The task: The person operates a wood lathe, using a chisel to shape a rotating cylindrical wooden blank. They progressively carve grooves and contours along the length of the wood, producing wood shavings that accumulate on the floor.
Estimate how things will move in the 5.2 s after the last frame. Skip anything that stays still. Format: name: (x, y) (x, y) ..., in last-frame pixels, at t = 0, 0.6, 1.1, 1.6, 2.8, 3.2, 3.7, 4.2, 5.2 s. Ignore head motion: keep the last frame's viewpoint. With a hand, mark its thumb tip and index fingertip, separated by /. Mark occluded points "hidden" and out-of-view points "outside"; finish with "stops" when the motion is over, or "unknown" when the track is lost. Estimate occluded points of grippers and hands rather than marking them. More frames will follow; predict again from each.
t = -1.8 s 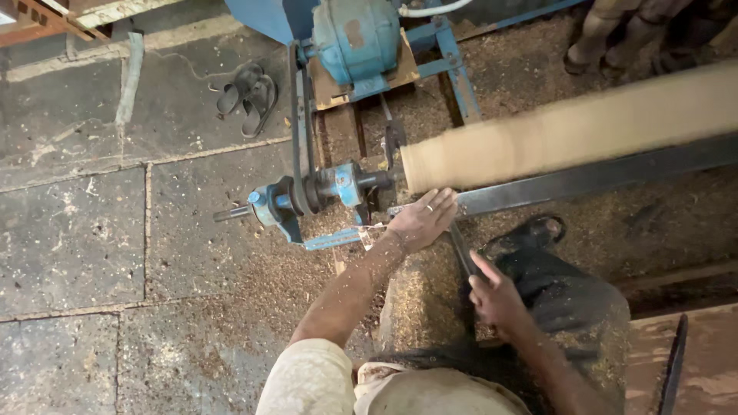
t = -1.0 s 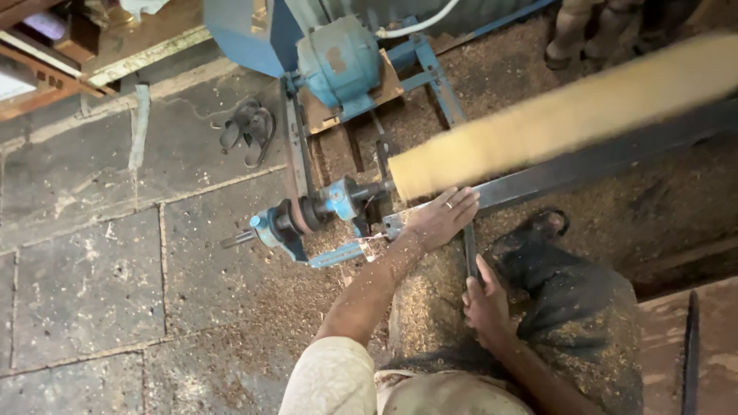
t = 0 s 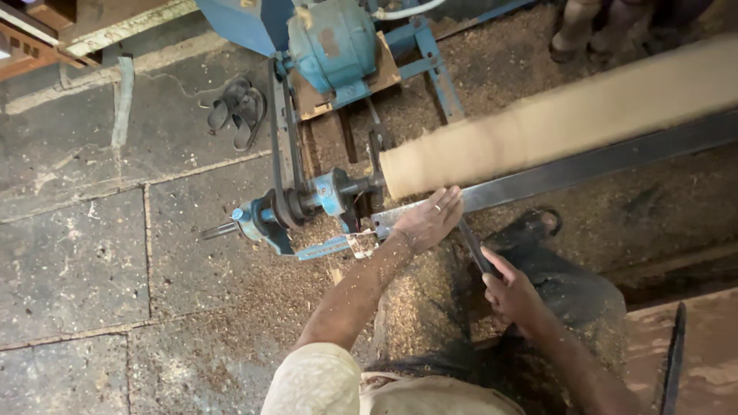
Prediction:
flat steel turning chisel: (474, 246) (476, 245) (451, 255) (462, 248) (478, 245) (481, 238) (487, 237) (477, 241) (480, 244)
left hand: (447, 225)/(458, 201) (445, 225)/(455, 199) (436, 230)/(453, 203) (432, 230)/(437, 205) (461, 221)/(478, 196) (454, 221)/(473, 194) (456, 220)/(466, 193) (448, 225)/(463, 198) (463, 221)/(475, 197)
right hand: (482, 278)/(480, 248) (489, 275)/(482, 245) (451, 287)/(458, 262) (480, 281)/(473, 253) (479, 279)/(483, 254) (489, 270)/(490, 247) (504, 266)/(497, 243) (490, 275)/(487, 251) (484, 280)/(487, 253)

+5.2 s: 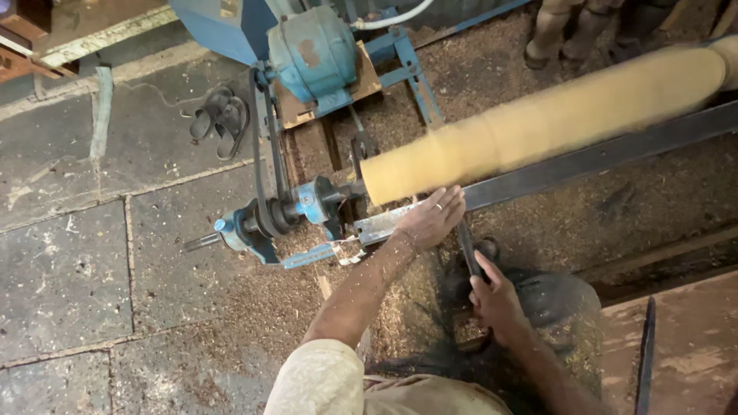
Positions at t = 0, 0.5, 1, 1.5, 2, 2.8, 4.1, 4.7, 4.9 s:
flat steel turning chisel: (467, 247) (472, 241) (467, 241) (469, 242) (483, 240) (516, 229) (456, 248) (472, 250) (473, 246)
left hand: (450, 225)/(460, 200) (447, 222)/(454, 198) (442, 225)/(454, 199) (453, 221)/(476, 201) (462, 221)/(478, 197) (405, 310)/(414, 288) (427, 335)/(426, 326) (457, 223)/(482, 204) (453, 223)/(474, 203)
right hand: (472, 282)/(474, 255) (484, 275)/(480, 248) (480, 275)/(476, 249) (470, 274)/(476, 254) (490, 271)/(490, 246) (513, 267)/(523, 241) (458, 279)/(462, 255) (472, 280)/(476, 256) (474, 278)/(476, 255)

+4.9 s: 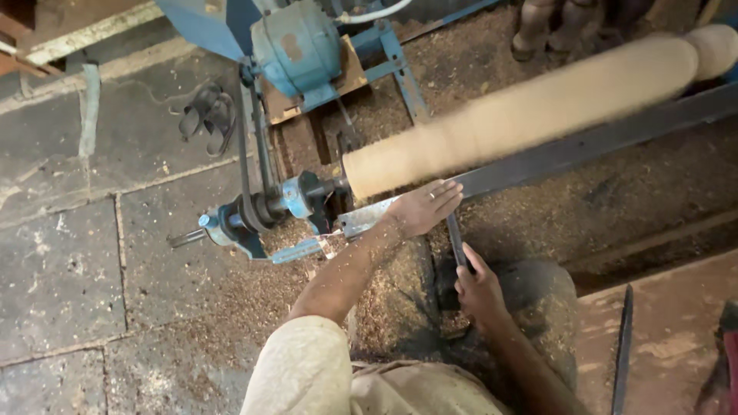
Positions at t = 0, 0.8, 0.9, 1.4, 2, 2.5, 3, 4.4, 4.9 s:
flat steel turning chisel: (457, 239) (462, 235) (458, 239) (443, 245) (458, 236) (456, 241) (457, 240) (464, 239) (472, 238)
left hand: (437, 216)/(458, 196) (435, 219)/(452, 195) (435, 220)/(454, 196) (435, 219)/(459, 199) (439, 218)/(454, 194) (436, 220)/(455, 196) (445, 215)/(463, 193) (450, 215)/(468, 194) (458, 213)/(475, 195)
right hand: (458, 270)/(461, 248) (481, 268)/(475, 242) (470, 272)/(466, 248) (438, 276)/(446, 255) (469, 269)/(464, 246) (464, 273)/(464, 250) (456, 272)/(462, 250) (463, 270)/(467, 246) (472, 264)/(476, 241)

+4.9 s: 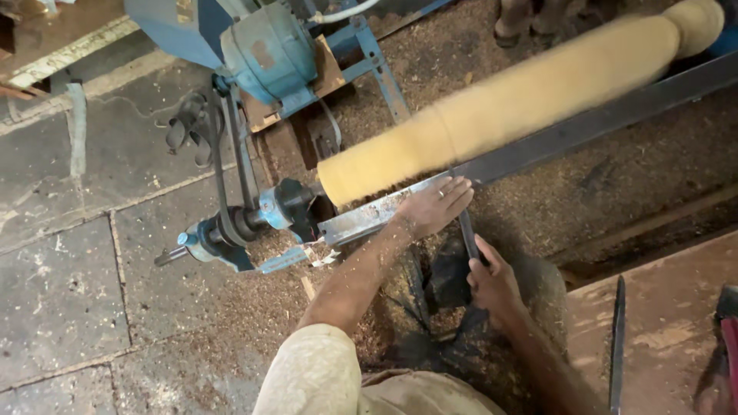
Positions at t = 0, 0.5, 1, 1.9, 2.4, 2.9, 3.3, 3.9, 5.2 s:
flat steel turning chisel: (468, 235) (472, 229) (475, 221) (456, 234) (475, 227) (459, 231) (458, 229) (467, 227) (459, 229)
right hand: (469, 263)/(472, 238) (478, 257)/(478, 231) (492, 245)/(480, 221) (457, 263)/(460, 237) (488, 253)/(481, 225) (460, 262)/(463, 237) (460, 261)/(464, 237) (470, 258)/(472, 232) (457, 255)/(463, 233)

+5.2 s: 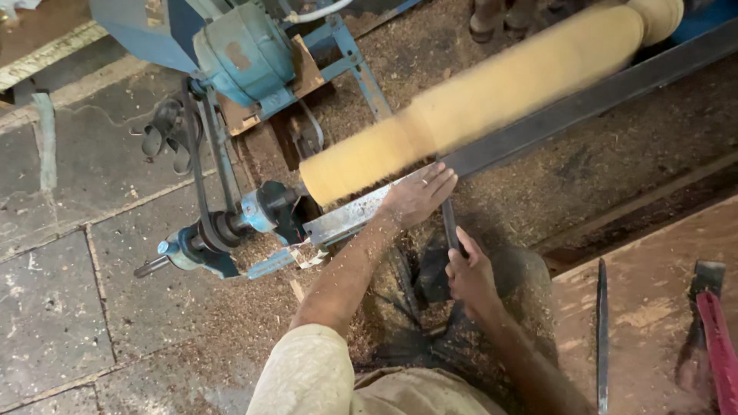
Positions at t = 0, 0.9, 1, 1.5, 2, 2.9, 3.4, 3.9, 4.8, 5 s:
flat steel turning chisel: (450, 225) (468, 217) (464, 219) (448, 224) (451, 226) (452, 223) (454, 222) (467, 216) (450, 223) (453, 219)
right hand: (450, 251)/(454, 228) (484, 241)/(474, 215) (480, 247)/(475, 224) (450, 252)/(455, 229) (447, 258)/(455, 235) (452, 252)/(457, 228) (454, 248)/(457, 224) (480, 242)/(472, 216) (451, 251)/(453, 227) (456, 251)/(458, 228)

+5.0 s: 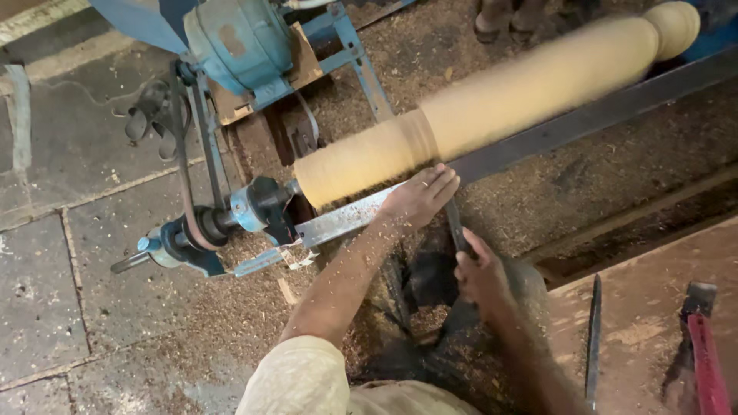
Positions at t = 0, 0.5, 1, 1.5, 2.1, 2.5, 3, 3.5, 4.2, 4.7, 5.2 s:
flat steel turning chisel: (455, 225) (471, 223) (406, 312) (401, 250) (455, 215) (464, 215) (455, 223) (458, 225) (453, 224) (447, 228) (448, 227)
left hand: (438, 201)/(454, 179) (435, 214)/(453, 185) (395, 338)/(383, 300) (423, 283)/(426, 283) (435, 202)/(457, 181) (433, 202)/(451, 178) (434, 203)/(452, 178) (439, 204)/(447, 180) (439, 201)/(445, 177) (426, 210)/(435, 187) (427, 210)/(432, 185)
right hand: (458, 258)/(461, 233) (488, 250)/(483, 226) (418, 313)/(405, 292) (426, 302)/(427, 279) (461, 247)/(462, 222) (478, 241)/(472, 217) (459, 252)/(461, 230) (463, 254)/(464, 228) (459, 250)/(456, 227) stops

